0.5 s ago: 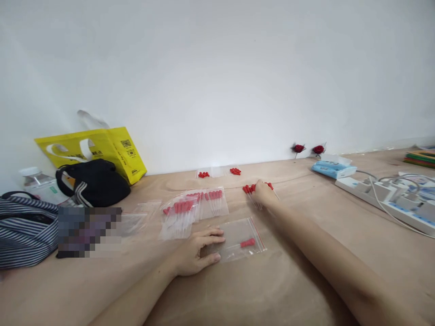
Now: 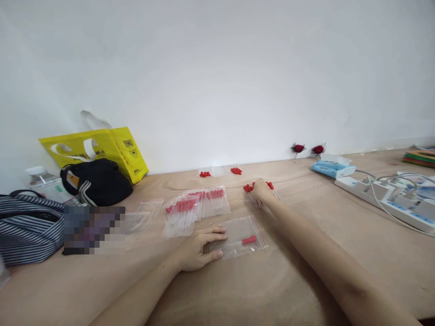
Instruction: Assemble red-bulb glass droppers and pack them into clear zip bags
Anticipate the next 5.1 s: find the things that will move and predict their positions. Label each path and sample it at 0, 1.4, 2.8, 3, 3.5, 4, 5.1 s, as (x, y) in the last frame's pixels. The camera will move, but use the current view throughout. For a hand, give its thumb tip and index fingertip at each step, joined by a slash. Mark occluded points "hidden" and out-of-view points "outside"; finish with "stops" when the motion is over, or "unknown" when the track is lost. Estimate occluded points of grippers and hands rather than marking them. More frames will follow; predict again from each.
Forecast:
red-bulb glass dropper: (259, 195) (249, 229) (239, 235) stops
red-bulb glass dropper: hidden hidden (259, 193) (259, 189) (266, 208) (248, 227) (241, 232)
left hand: (222, 256)/(230, 241) (223, 256)/(231, 234) (222, 251)/(229, 238) (222, 250)/(229, 238) (221, 250)/(226, 242) stops
right hand: (249, 189)/(254, 184) (257, 227)/(259, 224) (250, 194)/(251, 192) (256, 189)/(261, 178) (265, 202)/(270, 200) (259, 225)/(256, 215) (255, 196)/(251, 195)

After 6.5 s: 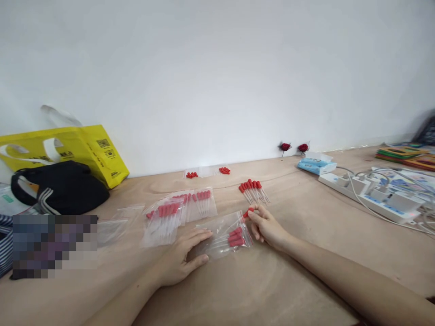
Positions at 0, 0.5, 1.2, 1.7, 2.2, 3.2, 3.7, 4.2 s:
red-bulb glass dropper: (240, 219) (229, 229) (224, 228) stops
red-bulb glass dropper: hidden hidden hidden (251, 192) (259, 204) (245, 219) (254, 213) (250, 217)
left hand: (207, 258)/(214, 236) (207, 257)/(214, 236) (205, 257)/(217, 243) (205, 257)/(214, 246) (205, 257)/(218, 241) stops
right hand: (247, 210)/(250, 211) (236, 224)/(238, 228) (251, 197)/(247, 198) (242, 190)/(242, 193) (255, 200)/(259, 186) (251, 211)/(252, 210) (257, 206)/(257, 206) (252, 210)/(254, 211)

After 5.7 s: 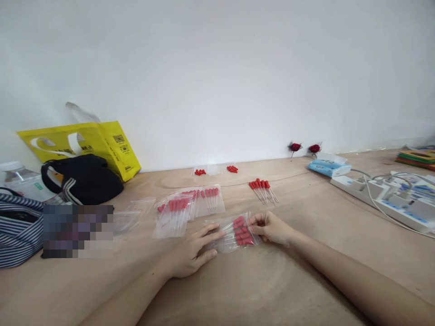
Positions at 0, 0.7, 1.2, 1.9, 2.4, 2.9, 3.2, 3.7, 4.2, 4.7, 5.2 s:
clear zip bag: (234, 234) (234, 229) (229, 197) stops
clear zip bag: hidden hidden hidden (207, 215) (227, 237) (229, 235) stops
red-bulb glass dropper: hidden hidden hidden hidden (275, 191) (269, 190) (263, 183) (260, 209) (256, 214) (245, 229) (235, 239)
left hand: (213, 252)/(226, 234) (212, 243)/(219, 230) unknown
right hand: (244, 230)/(250, 233) (247, 215)/(249, 217) (232, 181)/(228, 182) (266, 212)/(260, 212) (267, 190)/(268, 192) (262, 188)/(265, 195) (262, 187)/(261, 189) (257, 208)/(263, 192) (258, 204)/(261, 202) (254, 225)/(257, 223) (244, 240)/(243, 236)

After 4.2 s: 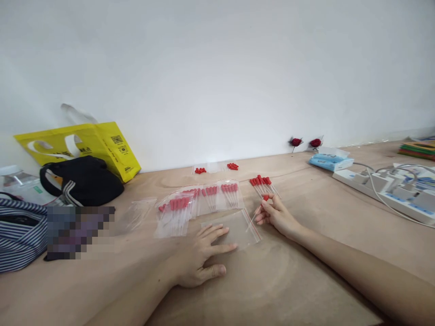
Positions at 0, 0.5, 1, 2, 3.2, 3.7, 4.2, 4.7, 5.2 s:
red-bulb glass dropper: (258, 211) (246, 226) (237, 236) stops
red-bulb glass dropper: hidden hidden hidden hidden (269, 202) (250, 215) (250, 223) (238, 235) (236, 231)
left hand: (226, 274)/(238, 248) (225, 274)/(239, 250) (227, 275)/(242, 252) (219, 269)/(231, 240) (219, 268)/(233, 249) (220, 268)/(233, 254) (219, 268)/(233, 254) (220, 268)/(234, 255) (219, 269)/(232, 242)
right hand: (260, 201)/(262, 198) (256, 222)/(259, 220) (246, 237)/(245, 233) (261, 213)/(262, 217) (270, 194)/(273, 188) (257, 207)/(261, 206) (259, 224)/(258, 219) (254, 224)/(259, 234) (258, 178)/(263, 182)

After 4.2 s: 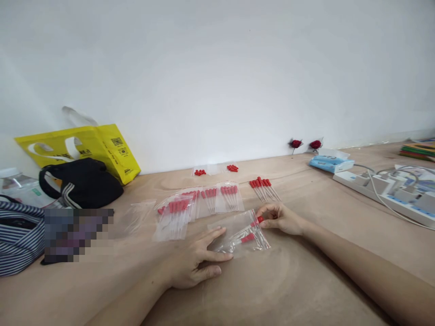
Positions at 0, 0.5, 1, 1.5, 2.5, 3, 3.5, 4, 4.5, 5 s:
red-bulb glass dropper: (250, 226) (237, 238) (236, 235) (236, 235) (236, 235) hidden hidden hidden hidden hidden
red-bulb glass dropper: hidden hidden (269, 187) (268, 186) (267, 205) (247, 226) (237, 234) stops
red-bulb glass dropper: hidden hidden hidden hidden hidden hidden hidden hidden (266, 188) (265, 204)
left hand: (219, 273)/(232, 259) (219, 273)/(234, 260) (218, 274)/(232, 246) (219, 275)/(234, 253) (219, 272)/(234, 256) (220, 273)/(234, 258) (220, 273)/(233, 257) (218, 273)/(232, 252) (212, 279)/(226, 260) (216, 277)/(229, 258)
right hand: (259, 227)/(258, 222) (254, 227)/(259, 238) (258, 181)/(263, 184) (255, 175)/(260, 177) (269, 196)/(271, 194) (252, 223)/(254, 224) (244, 220)/(252, 229) (259, 196)/(260, 196) (256, 187)/(258, 184) (265, 197)/(270, 191)

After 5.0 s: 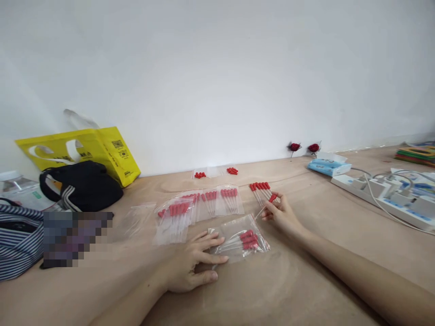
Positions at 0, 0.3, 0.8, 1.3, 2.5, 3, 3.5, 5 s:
red-bulb glass dropper: (265, 207) (255, 216) (239, 234) (236, 233) (236, 233) hidden hidden hidden
red-bulb glass dropper: hidden hidden hidden hidden (262, 208) (245, 224) (236, 231) (233, 231)
right hand: (264, 200)/(270, 194) (260, 207)/(262, 208) (249, 226)/(246, 231) (260, 201)/(259, 200) (261, 203)/(268, 198) (253, 219)/(253, 218) (248, 227)/(248, 226) (250, 219)/(256, 229)

